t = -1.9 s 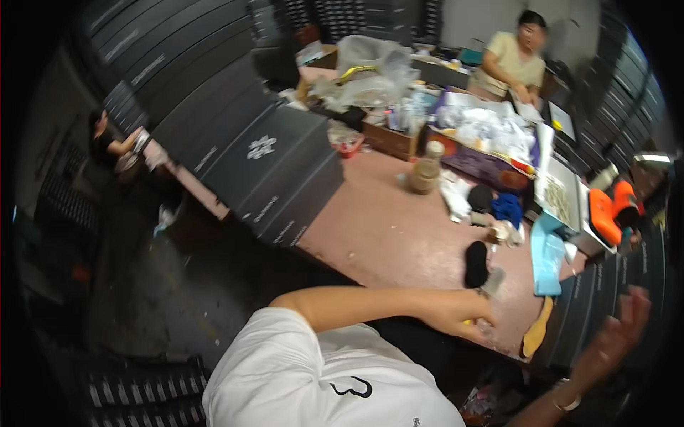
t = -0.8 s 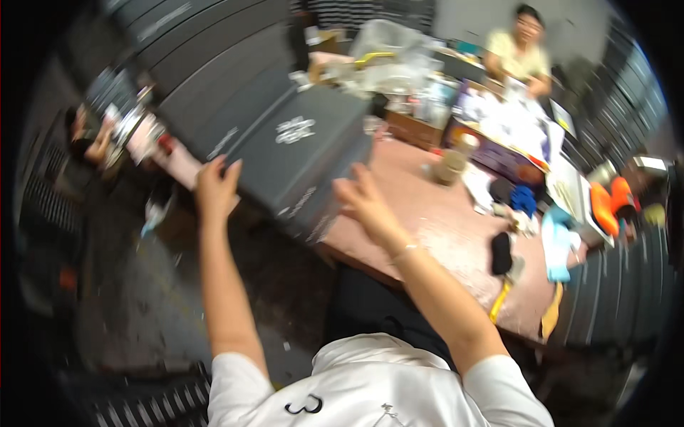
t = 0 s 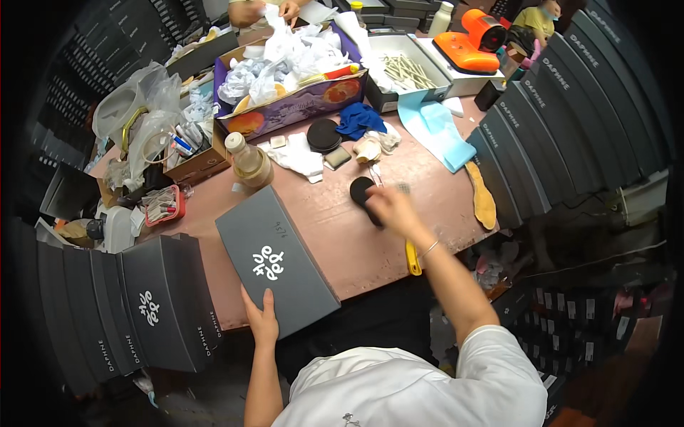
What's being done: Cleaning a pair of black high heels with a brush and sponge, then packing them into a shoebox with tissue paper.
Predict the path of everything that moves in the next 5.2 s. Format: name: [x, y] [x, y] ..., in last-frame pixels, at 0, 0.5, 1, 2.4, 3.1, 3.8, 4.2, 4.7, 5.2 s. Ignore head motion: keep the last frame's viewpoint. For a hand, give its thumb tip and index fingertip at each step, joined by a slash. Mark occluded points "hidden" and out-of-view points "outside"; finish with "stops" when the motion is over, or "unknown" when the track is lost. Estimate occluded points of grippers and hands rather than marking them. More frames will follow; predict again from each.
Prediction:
dark gray shoebox lid with white logo: [275, 259] [256, 236] [292, 236] [125, 258] [111, 271] [107, 341] [168, 310] [201, 270] [212, 267]
shoebox base with white interior: [248, 324] [289, 293] [329, 261] hidden hidden hidden hidden hidden hidden
tan sole-shaped cleaning pad: [481, 197] [481, 197] [481, 197] [234, 121] [283, 109] [324, 219] [318, 270] [294, 225] [294, 237]
small clear bottle with white cap: [245, 156] [245, 156] [245, 156] [245, 156] [260, 138] [249, 152] stops
left hand: [268, 291]/[246, 279] [273, 293]/[248, 281] [268, 283]/[244, 261] [283, 271]/[267, 255] [282, 268]/[272, 256] [280, 286]/[267, 273] [301, 308]/[282, 292] stops
right hand: [371, 199]/[371, 191] [400, 148]/[400, 139] [395, 184]/[395, 178] [250, 134]/[244, 123] [282, 113]/[287, 93] [297, 184]/[295, 179] [319, 281]/[308, 269] [304, 224]/[280, 209] [306, 235]/[277, 222]

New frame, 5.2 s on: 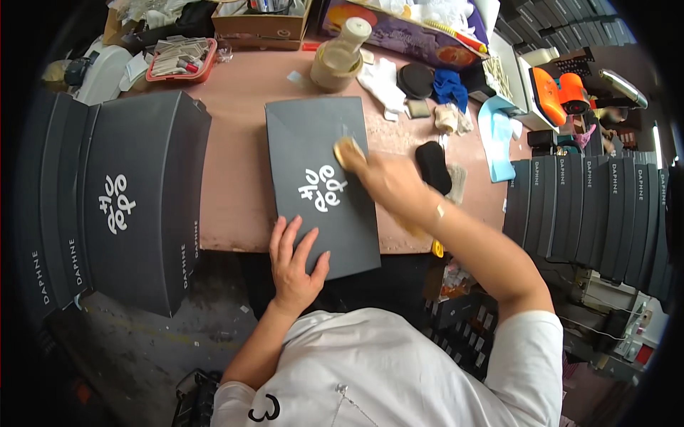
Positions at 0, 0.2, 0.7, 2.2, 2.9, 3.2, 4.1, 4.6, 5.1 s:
dark gray shoebox lid with white logo: [322, 187] [321, 186] [316, 179] [307, 169] [313, 160] [373, 166] [231, 188] stops
shoebox base with white interior: hidden hidden hidden hidden hidden [389, 268] [397, 206] stops
black high heel with gold-trimmed strap: hidden hidden hidden hidden hidden hidden [424, 178] [258, 177] [229, 202]
black pointed high heel: hidden hidden hidden hidden hidden hidden [387, 230] [387, 230] [395, 194]
tan sole-shaped cleaning pad: [363, 171] [356, 183] [361, 140] [341, 129] [471, 193] stops
left hand: [321, 255]/[314, 232] [322, 255]/[315, 234] [319, 253]/[313, 230] [314, 245]/[310, 223] [307, 237]/[292, 210] [342, 245]/[328, 216] [343, 243]/[317, 176] [258, 187]/[261, 163] [237, 210]/[248, 197]
right hand: [366, 172]/[343, 143] [369, 194]/[341, 169] [371, 157]/[352, 129] [341, 152]/[342, 128] [380, 212]/[385, 189] [442, 225]/[433, 193] [443, 171]/[434, 148] [406, 225]/[427, 188] [385, 224]/[379, 206]

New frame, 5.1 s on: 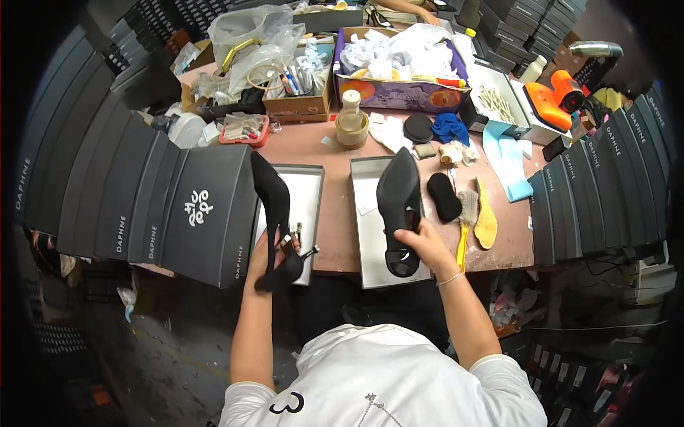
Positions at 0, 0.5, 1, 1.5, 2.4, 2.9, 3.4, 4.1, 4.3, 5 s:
black high heel with gold-trimmed strap: [278, 224] [338, 237] [330, 236] [328, 229] [367, 266] [363, 299] [354, 291] [340, 291] [336, 293] [344, 300]
black pointed high heel: [400, 211] [393, 226] [382, 221] [393, 201] [409, 192] stops
yellow-handled brush: [466, 226] [466, 226] [466, 226] [466, 226] [465, 228] [399, 273] [402, 226] [414, 220] [406, 282] [363, 264]
left hand: [283, 229]/[293, 223] [339, 249]/[361, 269] [338, 241]/[354, 250] [331, 236]/[354, 253] [344, 230]/[400, 251] [343, 255]/[393, 273] [322, 264]/[381, 270] [304, 269]/[367, 267] [297, 269]/[364, 270] [309, 272]/[373, 279]
right hand: [396, 238]/[393, 227] [397, 272]/[377, 249] [388, 256]/[370, 235] [400, 233]/[412, 201] [458, 238]/[479, 212] [440, 245]/[437, 227] [422, 253]/[406, 239] [429, 245]/[423, 214] [420, 293]/[406, 269] [396, 283]/[380, 256]

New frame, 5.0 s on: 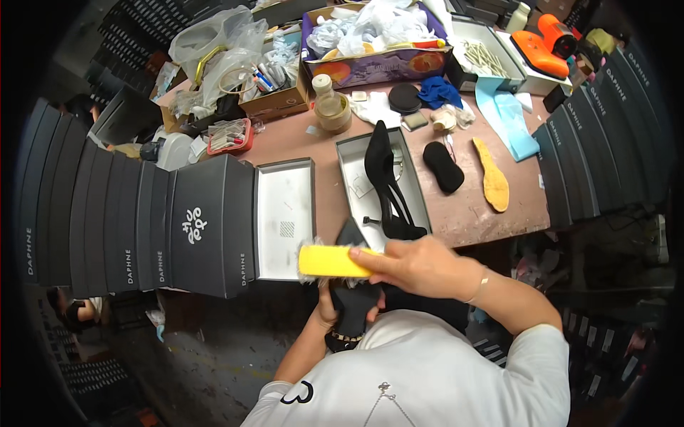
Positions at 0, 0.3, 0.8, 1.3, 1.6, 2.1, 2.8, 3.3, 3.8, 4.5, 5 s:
black high heel with gold-trimmed strap: [353, 290] [354, 302] [362, 285] [291, 217] [287, 212] stops
black pointed high heel: [387, 181] [387, 181] [387, 181] [384, 175] [386, 197] [355, 219] [364, 235] [364, 234] [337, 261] [365, 267] [350, 255]
yellow-handled brush: [351, 262] [362, 277] [393, 194] [384, 216] [393, 194] [451, 217] [363, 270] [351, 258] [412, 174] [385, 191] [345, 230]
left hand: [308, 270]/[378, 266] [307, 260]/[372, 254] [317, 266]/[384, 263] [290, 198]/[274, 180] [322, 202]/[339, 193] [371, 238]/[385, 215] [362, 284]/[367, 253] [363, 287]/[365, 266] [346, 290]/[350, 267] [338, 251]/[361, 242] [315, 234]/[335, 222]
right hand: [398, 270]/[376, 246] [401, 298]/[378, 277] [401, 239]/[389, 209] [399, 239]/[400, 190] [406, 229]/[403, 183] [448, 242]/[454, 203] [426, 219]/[407, 197] [378, 266]/[350, 249] [425, 210]/[408, 185] [382, 189]/[378, 175] [417, 183]/[401, 174]

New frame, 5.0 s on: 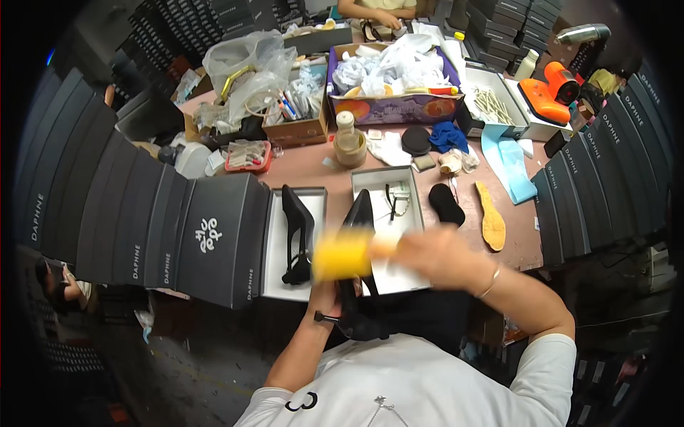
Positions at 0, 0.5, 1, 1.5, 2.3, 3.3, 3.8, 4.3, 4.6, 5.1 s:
black pointed high heel: [358, 278] [340, 275] [348, 280] [364, 279] [359, 267] [329, 269] [305, 243] [311, 229] [300, 238] [350, 217]
yellow-handled brush: [358, 254] [351, 238] [399, 188] [331, 224] [426, 169] [411, 134] [338, 279] [327, 290] [384, 247] [415, 229]
left hand: [325, 257]/[343, 249] [311, 253]/[340, 266] [331, 267]/[359, 253] [374, 291]/[366, 265] [363, 268]/[373, 273] [334, 263]/[338, 264] [301, 217]/[315, 216] [294, 202]/[314, 197] [277, 204]/[300, 190] [318, 223]/[334, 203]
right hand: [422, 220]/[409, 210] [397, 240]/[375, 226] [390, 198]/[395, 167] [339, 238]/[338, 216] [416, 220]/[414, 188] [422, 176]/[409, 160] [373, 292]/[359, 267] [376, 280]/[366, 260] [392, 280]/[393, 250] [393, 248]/[386, 228]

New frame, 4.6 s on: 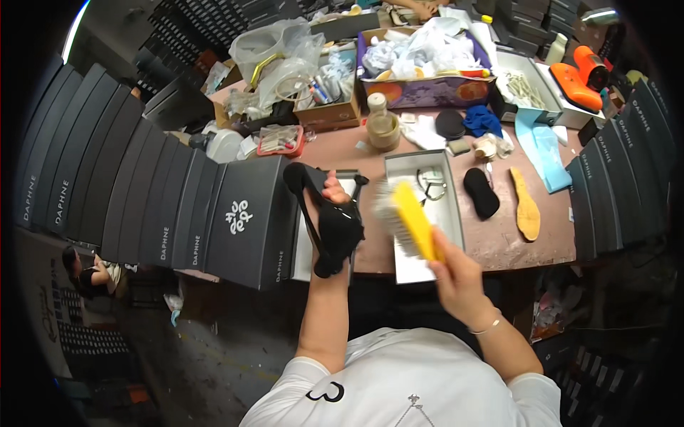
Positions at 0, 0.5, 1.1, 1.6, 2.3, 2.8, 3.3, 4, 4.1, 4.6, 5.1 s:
black high heel with gold-trimmed strap: [332, 216] [332, 216] [332, 216] [332, 216] [332, 216] [339, 218] [342, 221] [344, 224] [343, 205] [346, 230] [349, 242]
black pointed high heel: [329, 217] [381, 193] [375, 220] [360, 207] [388, 228] [424, 175] stops
yellow-handled brush: [417, 230] [449, 211] [392, 312] [381, 286] [450, 162] [491, 199] [447, 222] [449, 195] [382, 269] [380, 240] [360, 214]
left hand: [308, 185]/[331, 171] [350, 203]/[366, 184] [346, 203]/[378, 218] [346, 216]/[360, 215] [374, 266]/[360, 234] [333, 204]/[324, 197] [348, 225]/[352, 221] [336, 213]/[355, 204] [348, 209]/[368, 204] [359, 256]/[373, 251] [355, 276]/[350, 258]
right hand: [423, 264]/[426, 233] [425, 229]/[419, 210] [453, 242]/[452, 215] [430, 254]/[409, 238] [455, 215]/[438, 188] [497, 219]/[499, 199] [446, 241]/[450, 208] [443, 224]/[447, 187] [439, 246]/[418, 222] [431, 223]/[404, 214] [417, 199]/[386, 187]

